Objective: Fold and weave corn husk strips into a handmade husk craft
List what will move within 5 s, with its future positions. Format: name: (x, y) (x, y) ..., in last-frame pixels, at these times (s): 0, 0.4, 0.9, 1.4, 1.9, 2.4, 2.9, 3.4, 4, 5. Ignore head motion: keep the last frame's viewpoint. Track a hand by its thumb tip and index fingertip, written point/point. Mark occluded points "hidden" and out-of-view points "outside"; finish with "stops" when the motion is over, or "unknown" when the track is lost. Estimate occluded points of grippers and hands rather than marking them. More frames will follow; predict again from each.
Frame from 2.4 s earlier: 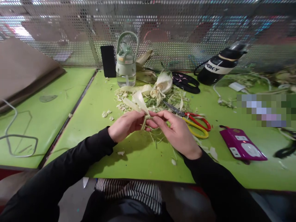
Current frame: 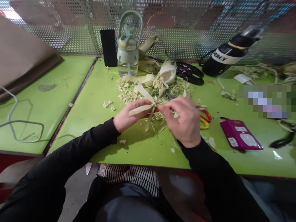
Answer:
woven corn husk strips: (154, 105) (154, 109) (155, 111) (155, 115) (154, 117) (154, 116) (157, 122) (151, 109) (150, 107) (154, 111)
left hand: (156, 109)/(156, 108) (153, 111)/(153, 112) (150, 113)/(154, 112) (158, 118)/(156, 120) (155, 117)/(157, 120) (153, 116)/(156, 118) (162, 124)/(160, 129) (157, 112)/(157, 112) (149, 109)/(155, 107) (150, 110)/(148, 114)
right hand: (159, 106)/(164, 113) (154, 113)/(158, 120) (154, 119)/(156, 127) (154, 106)/(158, 114) (160, 102)/(161, 109) (153, 108)/(154, 105) (151, 111)/(153, 115) (155, 112)/(157, 121) (161, 107)/(165, 110) (154, 117)/(155, 122)

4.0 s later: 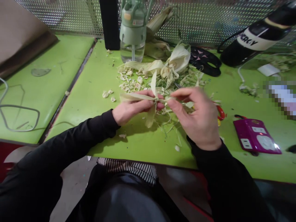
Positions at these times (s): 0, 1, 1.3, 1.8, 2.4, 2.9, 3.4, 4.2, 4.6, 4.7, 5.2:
woven corn husk strips: (156, 99) (160, 104) (161, 105) (159, 105) (162, 113) (156, 104) (158, 99) (161, 102) (159, 101) (160, 100) (156, 94)
left hand: (154, 102)/(161, 100) (156, 103)/(152, 107) (155, 105)/(153, 108) (162, 104)/(163, 111) (164, 115)/(164, 117) (161, 106)/(156, 106) (153, 101)/(157, 96) (158, 106)/(158, 105) (157, 108)/(160, 105) (159, 102)/(160, 102) (156, 91)/(160, 94)
right hand: (170, 100)/(173, 104) (159, 111)/(160, 118) (155, 115)/(157, 123) (160, 100)/(158, 103) (163, 101)/(164, 106) (157, 106)/(160, 117) (163, 100)/(162, 107) (166, 100)/(165, 100) (163, 105)/(160, 102) (164, 104)/(160, 101) (162, 105)/(160, 99)

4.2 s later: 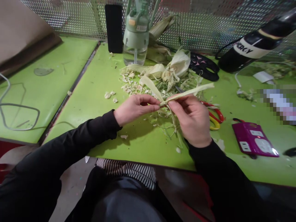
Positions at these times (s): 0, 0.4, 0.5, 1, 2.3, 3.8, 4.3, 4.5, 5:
woven corn husk strips: (163, 104) (161, 103) (162, 102) (158, 96) (161, 99) (158, 113) (155, 101) (155, 105) (151, 104)
left hand: (160, 108)/(159, 106) (159, 110)/(161, 106) (161, 104)/(162, 104) (159, 93)/(162, 96) (160, 100)/(158, 97) (160, 113)/(157, 115) (152, 97)/(159, 100) (154, 103)/(160, 104) (154, 101)/(154, 100)
right hand: (168, 102)/(167, 102) (165, 106)/(162, 104) (166, 106)/(163, 103) (164, 107)/(163, 101) (175, 95)/(174, 96) (203, 87)/(197, 88) (163, 112)/(155, 104) (164, 109)/(160, 108) (153, 114)/(154, 113)

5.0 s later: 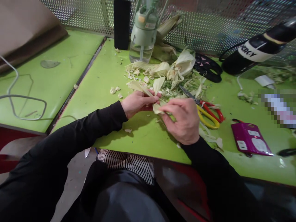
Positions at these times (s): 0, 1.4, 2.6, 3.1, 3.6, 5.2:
woven corn husk strips: (156, 101) (157, 104) (158, 104) (159, 106) (161, 108) (165, 102)
left hand: (158, 98)/(159, 97) (158, 116)/(159, 115) (163, 109)/(160, 112) (169, 123)/(161, 121) (176, 121)/(162, 125) (172, 96)/(169, 109)
right hand: (158, 110)/(159, 110) (161, 106)/(161, 104) (161, 109)/(159, 109) (159, 107)/(163, 97) (163, 107)/(164, 106) (189, 90)/(188, 91)

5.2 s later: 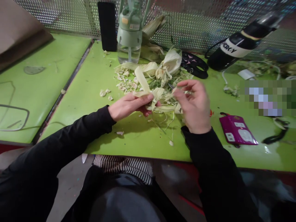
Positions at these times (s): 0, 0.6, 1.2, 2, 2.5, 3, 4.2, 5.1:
woven corn husk strips: (154, 101) (155, 106) (153, 108) (154, 111) (152, 109) (154, 108) (159, 108) (156, 98)
left hand: (158, 94)/(158, 108) (155, 104)/(156, 113) (152, 115)/(153, 114) (155, 115)/(157, 114) (154, 114)/(155, 113) (152, 112)/(155, 111) (160, 110)/(160, 109) (157, 101)/(155, 96)
right hand: (175, 88)/(175, 89) (170, 98)/(154, 101) (157, 106)/(155, 107) (159, 110)/(156, 112) (156, 109)/(154, 107) (157, 107)/(155, 106) (162, 105)/(160, 107) (174, 89)/(157, 100)

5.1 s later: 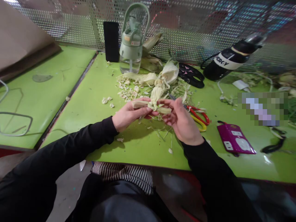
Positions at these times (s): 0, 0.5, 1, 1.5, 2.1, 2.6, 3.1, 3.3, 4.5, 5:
woven corn husk strips: (154, 107) (158, 114) (158, 117) (152, 112) (155, 121) (157, 132) (153, 112) (155, 116) (154, 112) (149, 110)
left hand: (155, 110)/(153, 105) (158, 123)/(156, 115) (161, 123)/(157, 125) (158, 119)/(152, 113) (156, 128)/(154, 130) (161, 137)/(155, 141) (153, 111)/(151, 120) (155, 116)/(158, 124) (153, 114)/(153, 110) (159, 117)/(150, 111)
right hand: (171, 100)/(156, 108) (162, 107)/(157, 111) (161, 110)/(158, 114) (155, 113)/(158, 121) (154, 113)/(153, 114) (149, 114)/(151, 119) (156, 109)/(159, 114) (156, 109)/(159, 117) (150, 122)/(154, 130) (156, 113)/(156, 115)

